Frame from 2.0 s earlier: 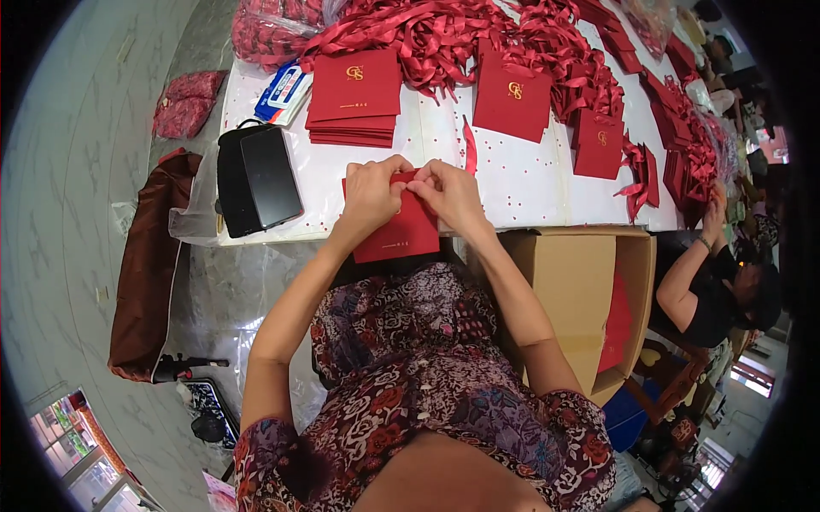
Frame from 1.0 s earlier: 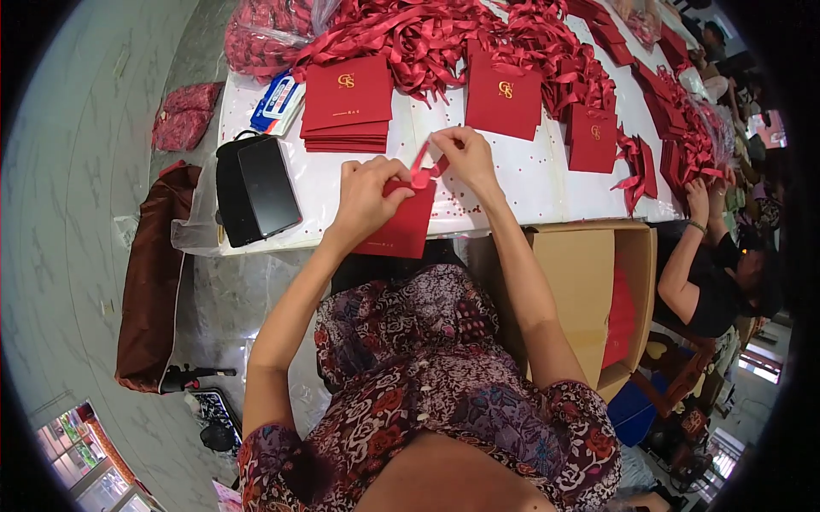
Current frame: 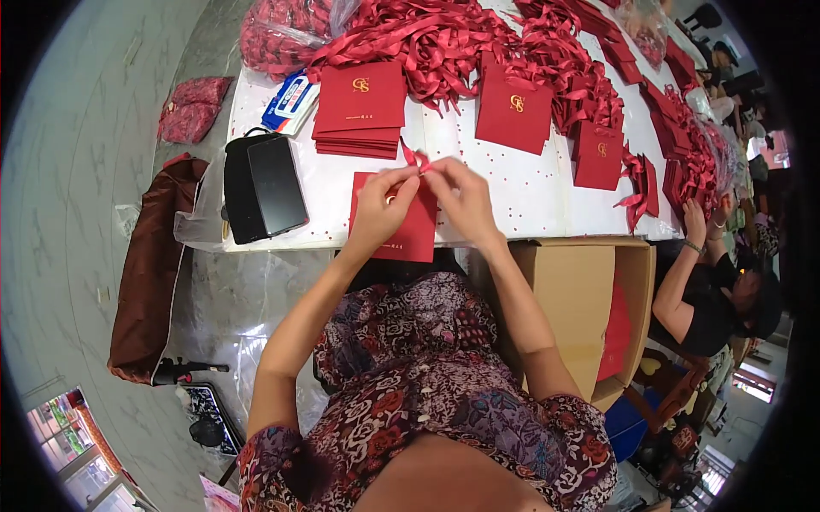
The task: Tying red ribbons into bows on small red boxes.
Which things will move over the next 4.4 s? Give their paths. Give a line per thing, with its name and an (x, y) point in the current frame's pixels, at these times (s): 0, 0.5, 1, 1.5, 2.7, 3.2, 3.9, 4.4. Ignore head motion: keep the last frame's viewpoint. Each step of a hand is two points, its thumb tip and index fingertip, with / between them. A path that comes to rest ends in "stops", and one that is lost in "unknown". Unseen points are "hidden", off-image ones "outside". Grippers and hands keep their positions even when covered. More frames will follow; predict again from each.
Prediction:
small red paper bag with gold logo: (393, 218) (394, 216) (408, 217) (423, 217) (418, 229) (413, 241) (414, 244) (421, 247)
red satin ribbon: (418, 164) (420, 194) (449, 181) (456, 183) (437, 232) (418, 196) (415, 217) (415, 207)
left hand: (414, 182)/(416, 171) (415, 199)/(418, 200) (391, 211)/(370, 174) (399, 194)/(397, 177) (410, 197)/(409, 192) (397, 201)/(388, 195) (401, 174)/(402, 173) (396, 198)/(391, 186)
right hand: (432, 174)/(429, 174) (419, 182)/(415, 179) (414, 194)/(410, 186) (412, 191)/(420, 188) (413, 184)/(413, 190) (413, 160)/(419, 160) (410, 172)/(411, 169) (420, 173)/(425, 170)

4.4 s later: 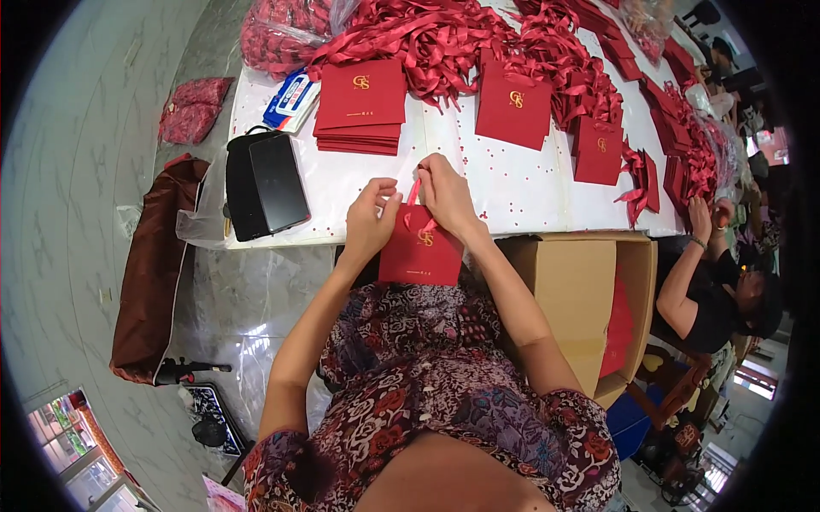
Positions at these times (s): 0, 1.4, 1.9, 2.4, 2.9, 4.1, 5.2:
small red paper bag with gold logo: (422, 244) (392, 200) (412, 207) (416, 208) (413, 212) (410, 220) (400, 220)
red satin ribbon: (415, 205) (412, 146) (415, 151) (421, 148) (428, 146) (416, 152) (411, 150)
red satin ribbon: hidden hidden (429, 122) (439, 145) (465, 174) (443, 185) (438, 197)
left hand: (396, 195)/(391, 184) (384, 229)/(397, 192) (432, 191)/(430, 160) (432, 184)/(433, 175) (425, 197)/(424, 166) (421, 192)/(424, 181) (417, 189)/(408, 179)
right hand: (420, 171)/(425, 168) (439, 109)/(447, 108) (442, 158)/(442, 156) (466, 162)/(459, 162) (459, 198)/(449, 190) (432, 186)/(440, 184) (458, 193)/(462, 185)

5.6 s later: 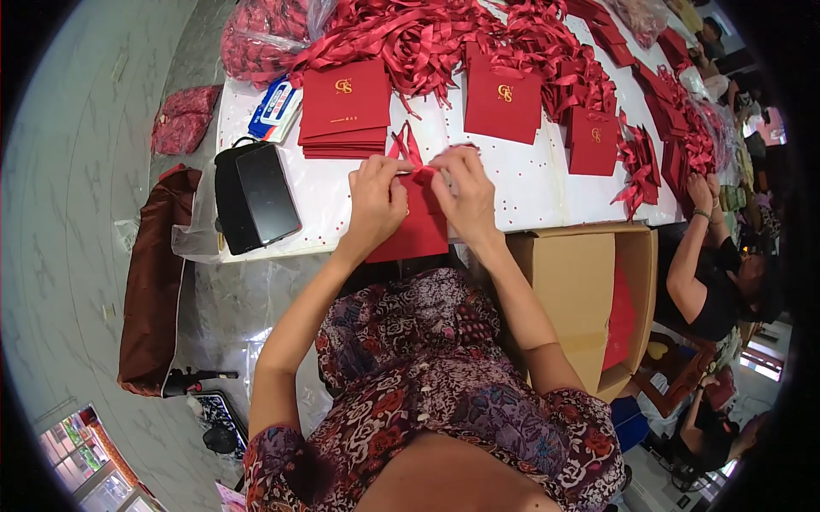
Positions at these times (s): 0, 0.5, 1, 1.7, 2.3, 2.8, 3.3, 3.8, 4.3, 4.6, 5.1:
small red paper bag with gold logo: (402, 216) (400, 219) (404, 218) (424, 222) (426, 221) (432, 218) (437, 212) (440, 213) (440, 210) (440, 207) (426, 219)
red satin ribbon: (406, 145) (406, 143) (401, 149) (427, 153) (424, 151) (422, 150) (421, 148) (418, 149) stops
red satin ribbon: (430, 170) (415, 189) (417, 202) (426, 203) (419, 199) (423, 201) (428, 200) (429, 200) (429, 198) (412, 193) (422, 215)
left hand: (410, 180)/(406, 170) (410, 165)/(414, 170) (393, 194)/(389, 179) (397, 196)/(397, 184) (395, 193)/(398, 185) (395, 191)/(398, 185) (396, 191)/(400, 182) (402, 191)/(409, 186) (403, 191)/(410, 186) (398, 191)/(405, 183) (405, 190)/(398, 183)
right hand: (437, 177)/(437, 167) (433, 194)/(427, 186) (427, 168)/(422, 166) (414, 197)/(422, 193) (411, 198)/(420, 197) (412, 198)/(422, 195) (415, 196)/(425, 194) (417, 202)/(426, 197) (416, 200)/(425, 195) (408, 195)/(418, 191) (420, 173)/(420, 167)

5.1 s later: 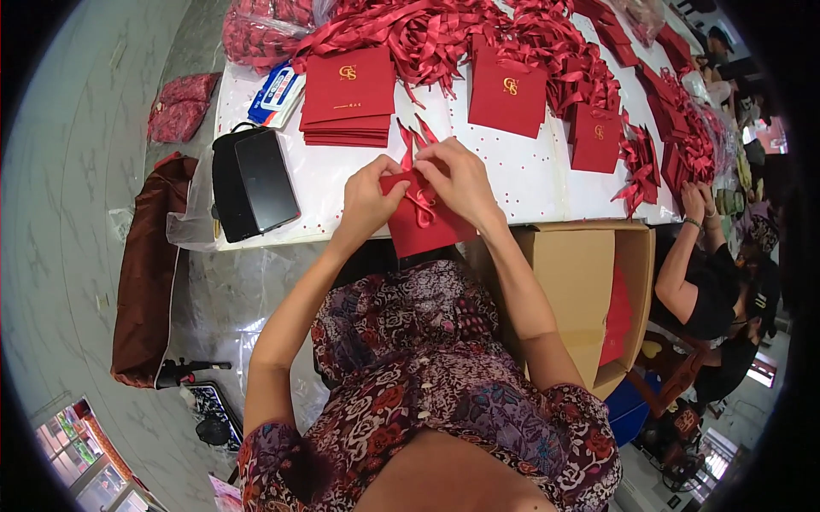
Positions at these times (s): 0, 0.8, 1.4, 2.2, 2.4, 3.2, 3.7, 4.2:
small red paper bag with gold logo: (428, 210) (423, 228) (420, 225) (421, 226) (422, 224) (429, 203) (492, 129) (513, 106)
red satin ribbon: (416, 137) (425, 163) (418, 163) (421, 168) (424, 167) (439, 131) hidden hidden
red satin ribbon: (424, 206) (424, 216) (422, 214) (424, 218) (426, 218) (438, 170) (501, 97) (519, 78)
left hand: (408, 181)/(400, 173) (409, 187)/(394, 186) (407, 159)/(401, 157) (416, 165)/(413, 162) (419, 165)/(413, 160) (418, 200)/(410, 165) (427, 165)/(417, 139) (370, 132)/(366, 104)
right hand: (423, 163)/(423, 157) (432, 137)/(434, 141) (428, 157)/(434, 157) (423, 157)/(420, 157) (424, 153)/(421, 154) (466, 111)/(469, 105) (512, 138)/(521, 126) (517, 113)/(537, 103)

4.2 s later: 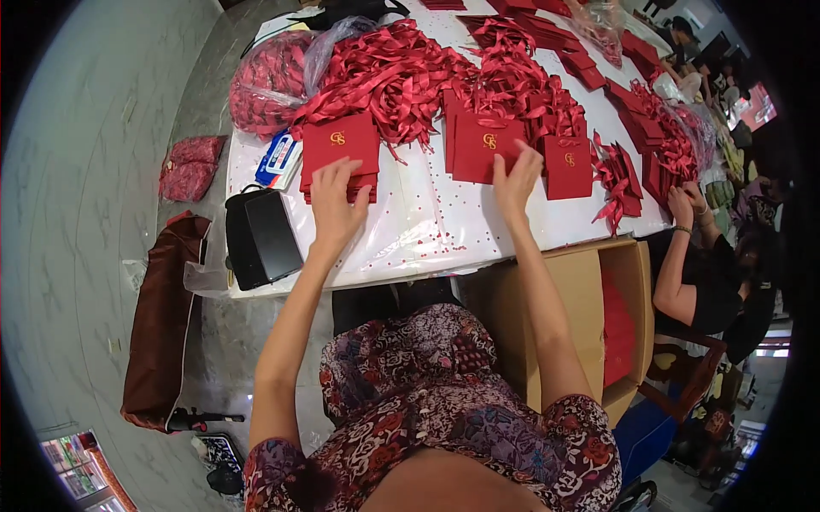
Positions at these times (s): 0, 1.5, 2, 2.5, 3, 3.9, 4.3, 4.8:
small red paper bag with gold logo: (340, 148) (378, 234) (379, 239) (391, 253) (392, 255) (384, 262) (382, 263) (379, 253)
red satin ribbon: hidden (437, 169) (452, 205) (410, 226) (410, 223) (415, 248) (414, 246) (405, 245)
left hand: (366, 188)/(360, 163) (386, 276)/(398, 259) (391, 256)/(389, 240) (393, 232)/(382, 209) (396, 232)/(394, 216) (392, 242)/(395, 229) (399, 241)/(398, 230) (393, 227)/(383, 220)
right hand: (497, 156)/(514, 143) (480, 207)/(478, 199) (496, 206)/(501, 187) (410, 225)/(410, 219) (405, 223)/(412, 220) (408, 224)/(411, 227) (396, 224)/(402, 232) (426, 206)/(428, 208)

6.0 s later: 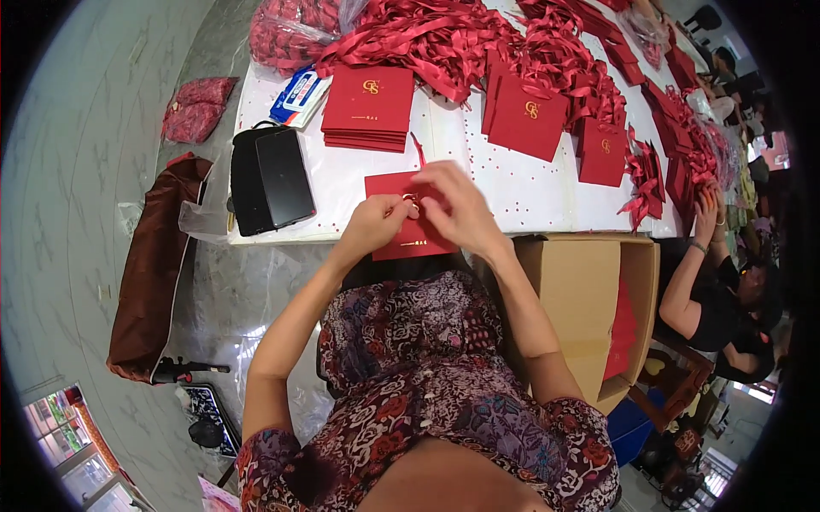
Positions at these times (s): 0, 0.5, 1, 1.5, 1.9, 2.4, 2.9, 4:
small red paper bag with gold logo: (411, 215) (412, 215) (417, 218) (418, 217) (426, 217) (420, 217) (412, 217) (393, 217)
red satin ribbon: (418, 179) (423, 172) (443, 182) (444, 186) (444, 188) (425, 169) (415, 160) (393, 221)
left hand: (407, 200)/(403, 218) (384, 188)/(384, 192) (384, 191)/(382, 177) (389, 192)/(390, 182) (385, 184)/(386, 180) (384, 185)/(387, 182) (378, 185)/(380, 185) (385, 177)/(379, 174)
right hand: (429, 200)/(424, 179) (408, 202)/(408, 193) (401, 195)/(410, 194) (400, 198)/(410, 200) (399, 196)/(408, 197) (399, 199)/(401, 196) (391, 199)/(389, 194) (377, 163)/(386, 170)

